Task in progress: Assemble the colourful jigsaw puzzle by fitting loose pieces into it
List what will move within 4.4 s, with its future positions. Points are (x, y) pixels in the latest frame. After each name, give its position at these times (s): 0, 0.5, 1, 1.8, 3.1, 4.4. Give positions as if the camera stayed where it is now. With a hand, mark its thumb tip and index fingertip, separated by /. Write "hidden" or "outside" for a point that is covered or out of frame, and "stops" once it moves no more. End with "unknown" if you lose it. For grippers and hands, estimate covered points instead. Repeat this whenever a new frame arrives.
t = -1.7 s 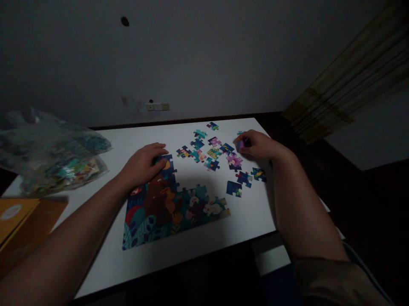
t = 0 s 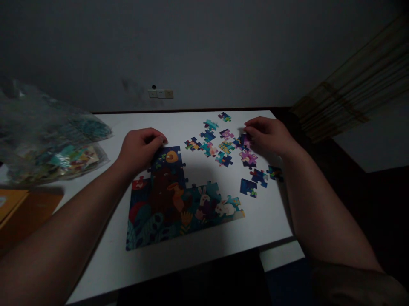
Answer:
purple and pink jigsaw piece: (245, 139) (245, 140) (245, 140) (241, 139) (234, 138) (229, 150)
right hand: (242, 128)/(242, 128) (262, 111)/(245, 127) (254, 117)/(243, 129) (242, 135)/(245, 134) (235, 141)/(239, 133) (230, 155)/(231, 143)

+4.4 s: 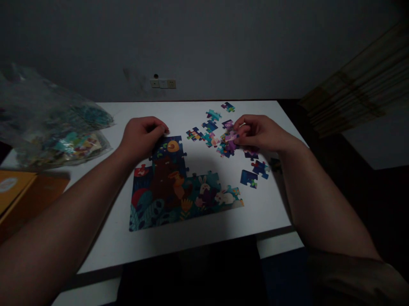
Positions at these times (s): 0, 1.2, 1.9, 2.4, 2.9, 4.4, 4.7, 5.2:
purple and pink jigsaw piece: (231, 140) (219, 166) (226, 169) (225, 168) (229, 172) (250, 145) (253, 143) (253, 143)
left hand: (164, 128)/(167, 133) (165, 128)/(168, 132) (165, 129)/(168, 132) (165, 128)/(168, 132) (165, 129)/(167, 133) (164, 128)/(165, 131) (164, 128)/(164, 130) (163, 131)/(163, 124)
right hand: (232, 145)/(233, 134) (222, 166)/(212, 165) (227, 169)/(220, 167) (225, 167)/(220, 158) (226, 171)/(222, 160) (243, 141)/(246, 146) (255, 123)/(248, 125) (256, 117)/(246, 119)

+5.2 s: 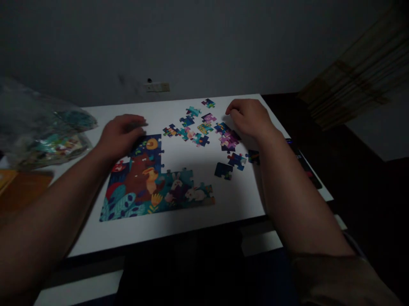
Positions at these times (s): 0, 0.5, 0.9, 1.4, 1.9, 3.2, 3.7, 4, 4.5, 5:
yellow and green jigsaw piece: (205, 128) (205, 128) (205, 128) (205, 128) (204, 130) (206, 134) (186, 139) (186, 134) (184, 139) (190, 139)
left hand: (142, 131)/(144, 124) (140, 129)/(141, 124) (141, 126)/(138, 121) stops
right hand: (232, 112)/(224, 115) (217, 118)/(214, 120) (217, 121)/(214, 121) (224, 117)/(220, 113) (211, 132)/(203, 122) (202, 139)/(207, 131) (192, 138)/(198, 127) (191, 134)/(192, 124) (190, 135)/(193, 128) (194, 135)/(191, 131)

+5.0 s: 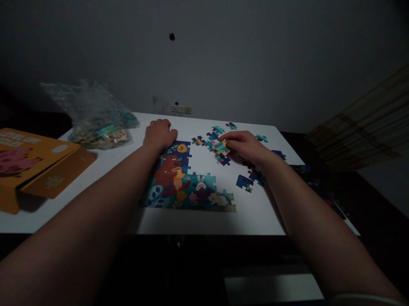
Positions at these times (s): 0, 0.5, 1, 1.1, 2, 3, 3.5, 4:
yellow and green jigsaw piece: (220, 147) (221, 149) (221, 152) (220, 152) (203, 154) (172, 119) (207, 138) hidden
left hand: (174, 131)/(170, 126) (174, 131)/(170, 126) (175, 133)/(171, 127) (175, 133)/(172, 128) (182, 140)/(182, 134) (168, 123)/(166, 121) (171, 124)/(173, 128) (170, 126)/(174, 131)
right hand: (221, 146)/(217, 143) (220, 145)/(220, 145) (218, 147)/(219, 148) (218, 146)/(219, 148) (200, 145)/(194, 137) (195, 127)/(199, 129) (203, 135)/(204, 134) (229, 145)/(234, 151)

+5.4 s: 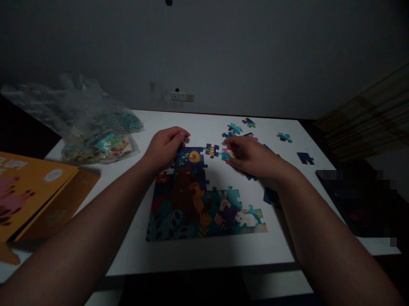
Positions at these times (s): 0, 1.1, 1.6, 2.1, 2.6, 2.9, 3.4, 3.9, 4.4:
pink and teal jigsaw piece: (228, 154) (229, 168) (229, 175) (230, 179) (230, 179) (232, 179) (234, 175) stops
left hand: (184, 133)/(189, 138) (186, 134)/(191, 140) (186, 134)/(190, 140) (186, 135)/(191, 141) (187, 136)/(192, 142) (187, 136)/(192, 141) (188, 137)/(190, 141) (189, 136)/(189, 141) (238, 228)/(238, 227)
right hand: (225, 160)/(222, 150) (227, 180)/(221, 177) (227, 179)/(221, 176) (231, 171)/(229, 171) (237, 192)/(231, 175) (239, 190)/(233, 178) (235, 186)/(237, 185) (240, 185)/(237, 181) (239, 182)/(229, 176)

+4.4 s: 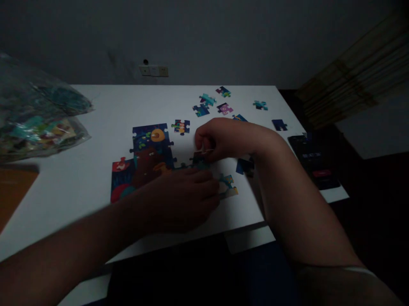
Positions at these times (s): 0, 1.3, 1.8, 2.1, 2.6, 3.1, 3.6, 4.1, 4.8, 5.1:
pink and teal jigsaw piece: (202, 154) (204, 132) stops
turquoise jigsaw piece: (260, 105) (260, 105) (260, 105) (260, 105) (260, 105) (260, 105) (260, 105) (260, 105) (251, 109) (216, 171)
left hand: (209, 204)/(210, 202) (212, 250)/(232, 210) (207, 238)/(233, 209) (200, 233)/(233, 209) (187, 225)/(232, 214) (188, 233)/(227, 226) (199, 237)/(234, 222) (211, 250)/(234, 224) (216, 249)/(234, 234) (216, 250)/(235, 235)
right hand: (211, 159)/(200, 154) (202, 122)/(202, 123) (265, 47)/(262, 79) (361, 59)/(370, 103) (272, 170)/(273, 171) (271, 168)/(267, 167) (270, 162)/(267, 158) (249, 130)/(243, 125) (251, 111)/(249, 110) (221, 176)/(217, 167)

